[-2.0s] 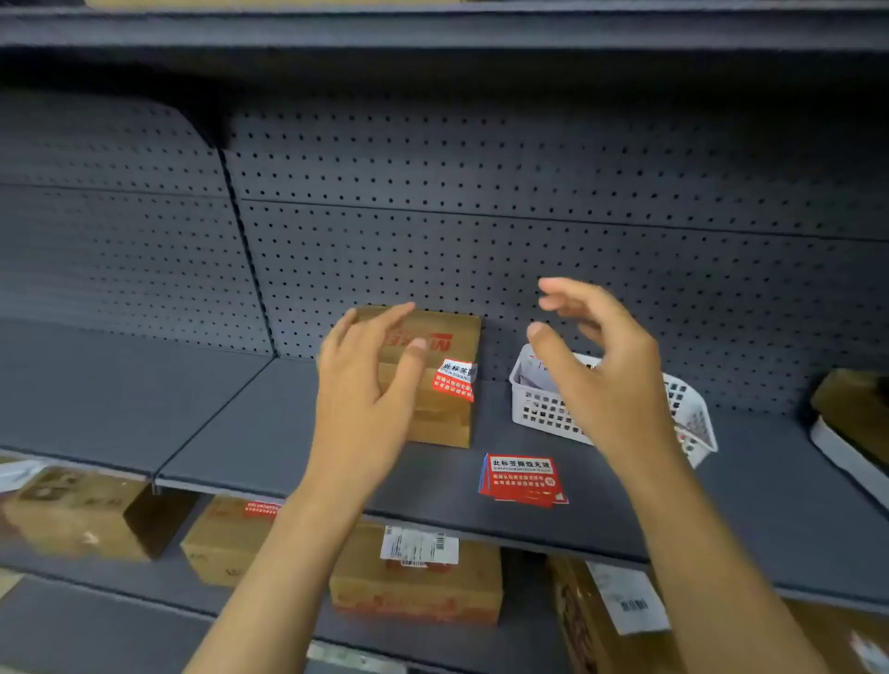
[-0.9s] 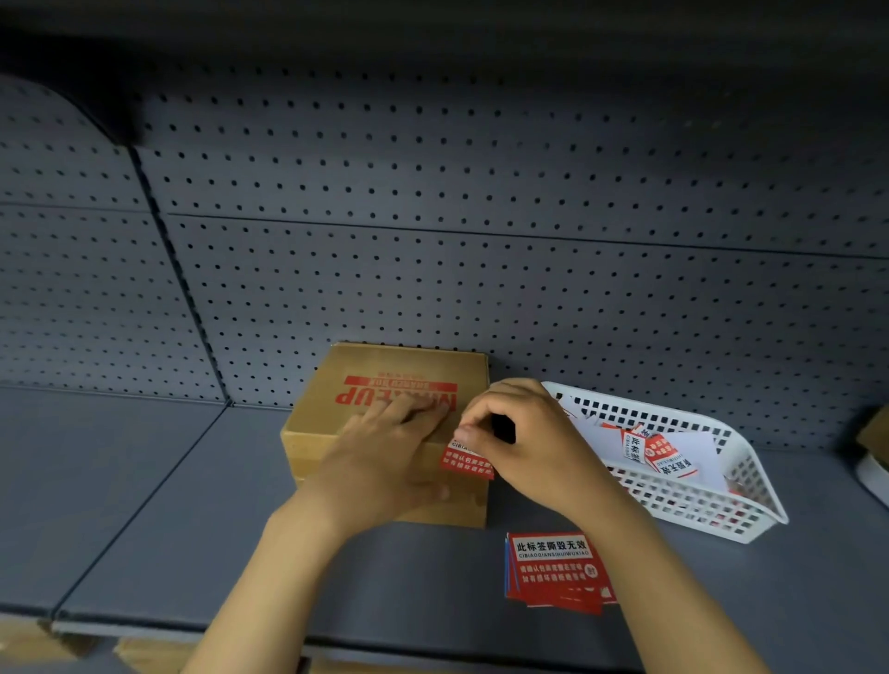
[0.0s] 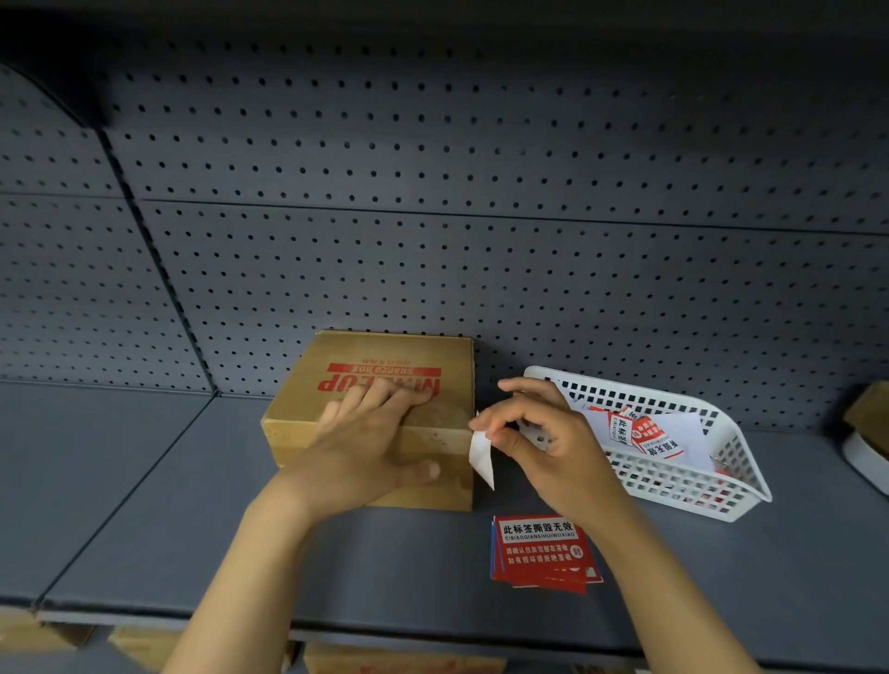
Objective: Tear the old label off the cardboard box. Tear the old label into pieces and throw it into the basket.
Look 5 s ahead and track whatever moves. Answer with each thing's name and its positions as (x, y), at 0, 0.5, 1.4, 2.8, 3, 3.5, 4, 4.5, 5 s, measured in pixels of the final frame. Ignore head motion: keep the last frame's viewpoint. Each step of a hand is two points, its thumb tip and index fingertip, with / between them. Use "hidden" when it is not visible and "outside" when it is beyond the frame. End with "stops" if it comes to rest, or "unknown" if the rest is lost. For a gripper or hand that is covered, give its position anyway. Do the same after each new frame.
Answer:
red and white label (old, tearable sticker): (482, 457) (496, 456) (594, 409) (580, 407) (579, 403) (565, 409) (590, 397) (633, 384) (664, 395)
left hand: (445, 459)/(436, 381) (452, 451)/(443, 381) (583, 397)/(580, 368) (588, 396)/(601, 379) (570, 398)/(595, 378) (568, 395)/(581, 370) (588, 358)/(602, 328) (590, 366)/(614, 371) (621, 339)/(610, 371)
right hand: (487, 430)/(485, 440) (487, 442)/(493, 429) (608, 400)/(614, 405) (599, 408)/(611, 424) (584, 401)/(594, 413) (579, 414)/(583, 428) (591, 407)/(599, 392) (679, 381)/(665, 392) (680, 375)/(675, 395)

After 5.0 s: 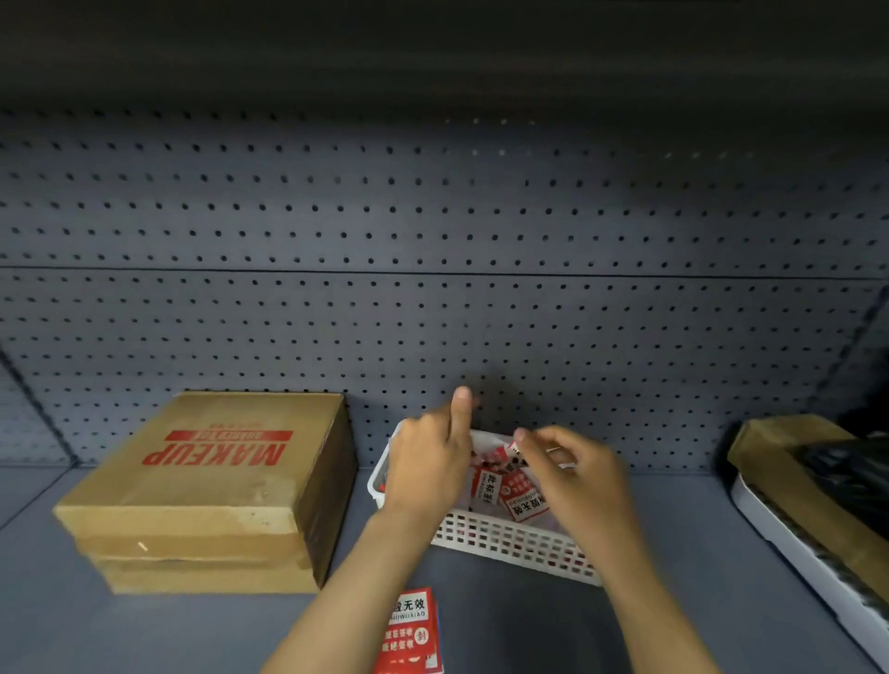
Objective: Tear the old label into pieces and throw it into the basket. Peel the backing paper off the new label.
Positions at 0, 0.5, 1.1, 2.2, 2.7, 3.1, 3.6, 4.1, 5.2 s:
red and white label (old, tearable sticker): (508, 452) (544, 438) (530, 454) (509, 440) (506, 460) (504, 475) hidden hidden hidden
red and white label with Chinese text: (408, 627) (408, 627) (408, 627) (408, 627) (408, 627) (408, 627) (408, 627) (391, 612) (400, 549)
left hand: (465, 393)/(468, 425) (552, 436)/(553, 426) (528, 443)/(519, 465) (497, 458)/(523, 450) (481, 446)/(492, 419) (450, 453)/(501, 443) (356, 448)/(409, 403) (266, 587)/(323, 569) (314, 560)/(328, 552)
right hand: (518, 431)/(515, 452) (559, 409)/(534, 439) (542, 427)/(540, 473) (519, 437)/(512, 445) (514, 450)/(509, 458) (566, 460)/(533, 455) (416, 507)/(402, 484) (366, 647)/(380, 597) (366, 561)/(361, 565)

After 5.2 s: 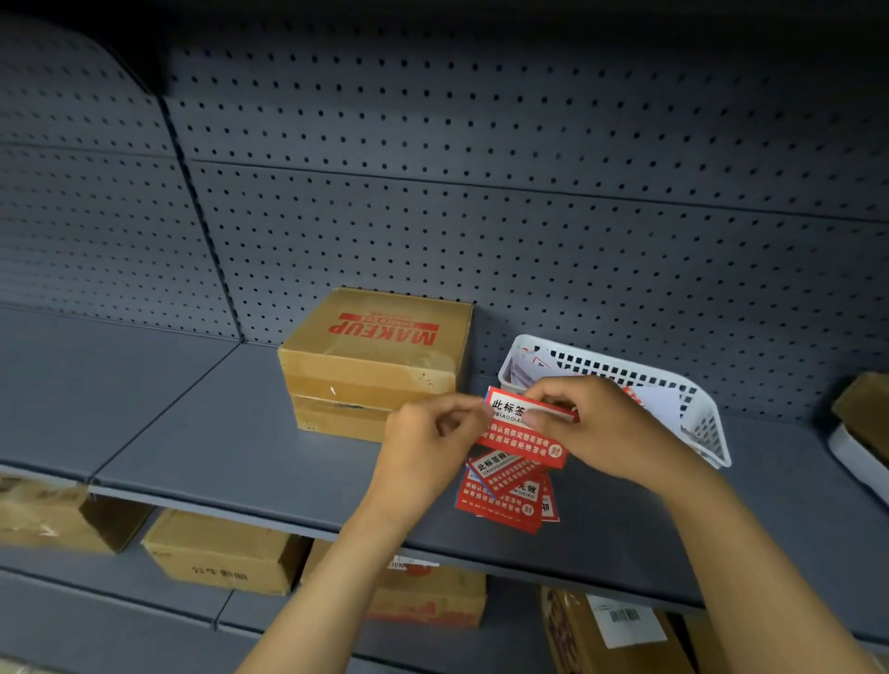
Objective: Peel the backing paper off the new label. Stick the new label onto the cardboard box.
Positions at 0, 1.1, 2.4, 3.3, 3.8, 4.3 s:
red and white label with Chinese text: (528, 427) (477, 351) (787, 306) (575, 301) (408, 347) (354, 410)
white backing paper: hidden (483, 364) (584, 356) (591, 368) (595, 375) (595, 375)
left hand: (485, 406)/(489, 407) (479, 336)/(491, 335) (575, 331)/(575, 351) (572, 316)/(573, 295) (369, 342)/(371, 320) (318, 389)/(313, 384)
right hand: (522, 415)/(517, 418) (488, 338)/(483, 326) (837, 295)/(829, 294) (582, 308)/(568, 299) (439, 341)/(442, 344) (373, 406)/(379, 414)

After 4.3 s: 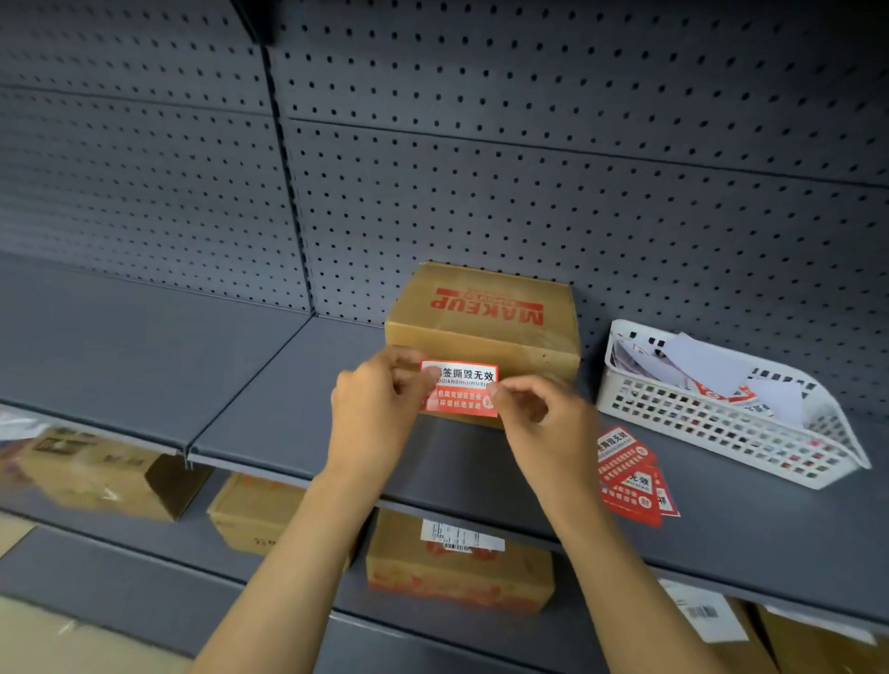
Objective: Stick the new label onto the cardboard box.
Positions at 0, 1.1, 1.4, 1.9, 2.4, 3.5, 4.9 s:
left hand: (436, 365)/(426, 360) (445, 358)/(423, 356) (448, 357)/(406, 340) (451, 379)/(425, 323) (445, 399)/(437, 321) (429, 402)/(434, 323) (388, 347)/(398, 298)
right hand: (495, 385)/(497, 395) (489, 381)/(495, 386) (489, 381)/(496, 388) (477, 381)/(507, 403) (482, 389)/(511, 391) (493, 407)/(513, 397) (520, 413)/(524, 406)

